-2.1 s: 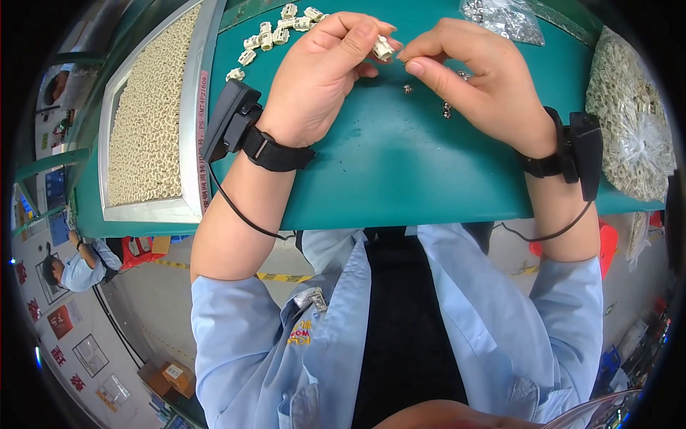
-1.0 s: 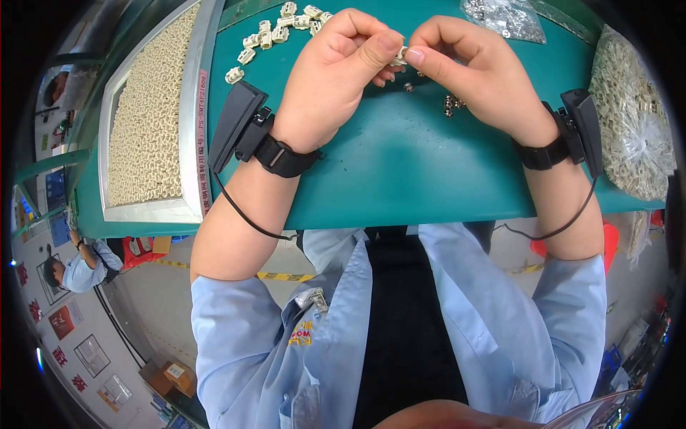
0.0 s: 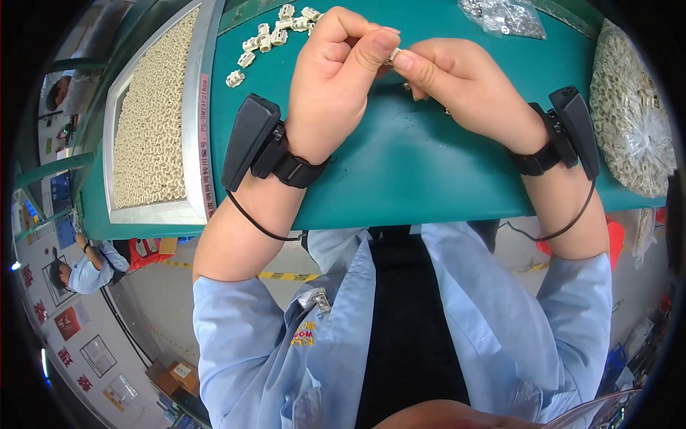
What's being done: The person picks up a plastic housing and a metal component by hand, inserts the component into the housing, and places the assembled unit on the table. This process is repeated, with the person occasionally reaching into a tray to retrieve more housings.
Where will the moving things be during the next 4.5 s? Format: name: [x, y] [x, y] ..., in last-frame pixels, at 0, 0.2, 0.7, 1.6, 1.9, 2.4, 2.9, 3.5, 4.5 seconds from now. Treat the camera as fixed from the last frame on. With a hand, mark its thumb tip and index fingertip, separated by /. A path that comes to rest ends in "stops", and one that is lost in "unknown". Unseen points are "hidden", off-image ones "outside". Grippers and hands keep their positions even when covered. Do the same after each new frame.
cream plastic housing: [394, 56] [393, 57] [385, 53] [356, 23] [287, 19] hidden hidden hidden hidden
left hand: [384, 41]/[381, 45] [379, 41]/[377, 48] [362, 28]/[386, 40] [370, 32]/[365, 10] [304, 31]/[295, 7] [104, 154]/[99, 155] [118, 155]/[114, 155] [101, 144]/[102, 145] [363, 45]/[355, 30]
right hand: [394, 65]/[418, 92] [398, 64]/[429, 87] [399, 64]/[421, 78] [426, 7]/[436, 29] outside/[446, 21] outside/[449, 20] [455, 4]/[460, 24] [448, 3]/[452, 21] [416, 19]/[424, 26]

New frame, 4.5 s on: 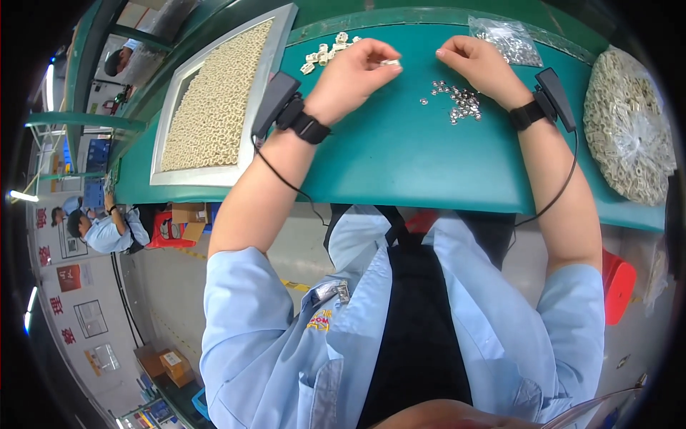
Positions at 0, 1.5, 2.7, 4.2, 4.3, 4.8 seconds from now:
cream plastic housing: [390, 63] [417, 61] [419, 67] [417, 68] [420, 69] [424, 72]
left hand: [398, 70]/[393, 59] [413, 59]/[419, 49] [416, 69]/[421, 53] [415, 77]/[421, 59] [418, 73]/[423, 57] [422, 72]/[425, 57]
right hand: [440, 54]/[448, 61] [442, 61]/[445, 59] [443, 70]/[440, 65] [440, 71]/[437, 70] [442, 72]/[439, 70] [442, 74]/[439, 75]

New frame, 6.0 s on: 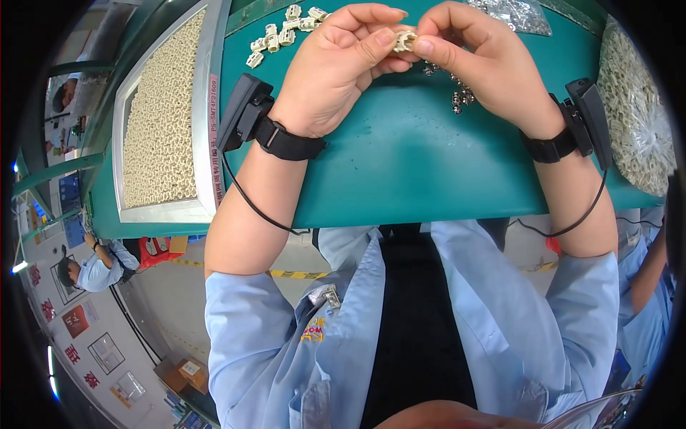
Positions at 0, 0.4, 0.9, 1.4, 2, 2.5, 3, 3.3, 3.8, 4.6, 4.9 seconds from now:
cream plastic housing: [404, 41] [411, 38] [387, 32] [395, 23] [406, 33] [407, 33] [407, 28] [407, 24] [344, 25] [234, 51] hidden
left hand: [385, 35]/[393, 19] [396, 37]/[405, 18] [395, 35]/[394, 18] [399, 31]/[399, 15] [415, 40]/[413, 24] [412, 39]/[411, 24] unknown
right hand: [453, 73]/[438, 60] [462, 59]/[449, 49] [560, 30]/outside unknown

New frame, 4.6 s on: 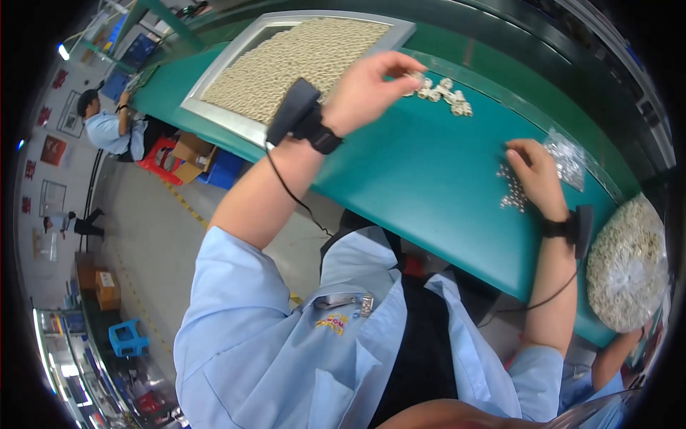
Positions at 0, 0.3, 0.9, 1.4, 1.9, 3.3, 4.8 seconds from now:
left hand: [413, 84]/[416, 69] [246, 46]/[243, 39] [228, 60]/[224, 57] [230, 64]/[229, 63] [265, 34]/[268, 30] [486, 141]/[496, 132] [491, 124]/[494, 130]
right hand: [510, 154]/[510, 145] [515, 148]/[513, 144] [528, 146]/[523, 148] [529, 145]/[526, 148] [520, 140]/[518, 142] [513, 144]/[510, 141] [524, 174]/[527, 172]

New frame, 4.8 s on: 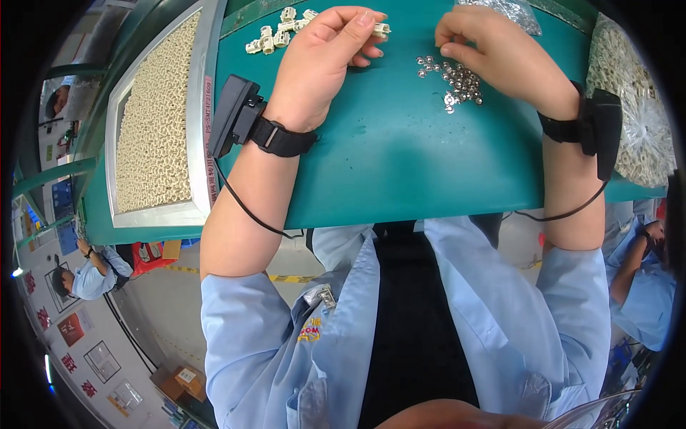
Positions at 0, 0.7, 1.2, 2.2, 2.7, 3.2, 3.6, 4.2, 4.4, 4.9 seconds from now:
cream plastic housing: [381, 29] [388, 32] [388, 34] hidden hidden [391, 35] [396, 36] [396, 32] [402, 35] [402, 39]
small round metal component: hidden hidden hidden hidden hidden [431, 52] [430, 52] [417, 36] [414, 36] hidden
right hand: [454, 54]/[457, 48] [450, 74]/[455, 69] [472, 74]/[475, 68] [445, 76]/[449, 72] [446, 65]/[439, 55] [442, 62]/[426, 51] [439, 61]/[424, 49] [425, 32]/[413, 23] [432, 42]/[423, 29] [417, 40]/[413, 34]

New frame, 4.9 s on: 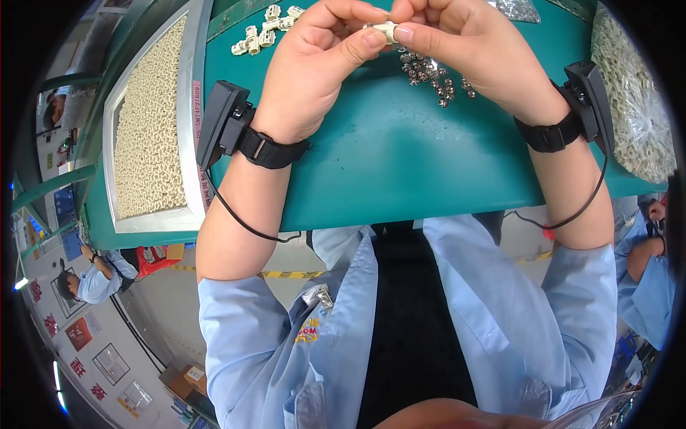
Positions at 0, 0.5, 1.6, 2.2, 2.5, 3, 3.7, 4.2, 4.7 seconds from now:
cream plastic housing: [385, 32] [382, 37] [354, 13] hidden hidden hidden hidden hidden hidden
cream plastic housing: hidden hidden hidden hidden hidden hidden hidden [309, 18] [370, 1]
left hand: [377, 39]/[372, 23] [355, 58]/[364, 40] [366, 26]/[355, 9] [136, 103]/[132, 98] [106, 142]/[101, 143] [122, 130]/[118, 132] [179, 46]/[183, 36] [311, 28]/[297, 23] [367, 7]/[363, 2]
right hand: [400, 33]/[396, 26] [395, 37]/[392, 31] [409, 11]/[414, 15] [417, 5]/[419, 12] outside outside outside outside/[402, 1] [404, 7]/[403, 7]

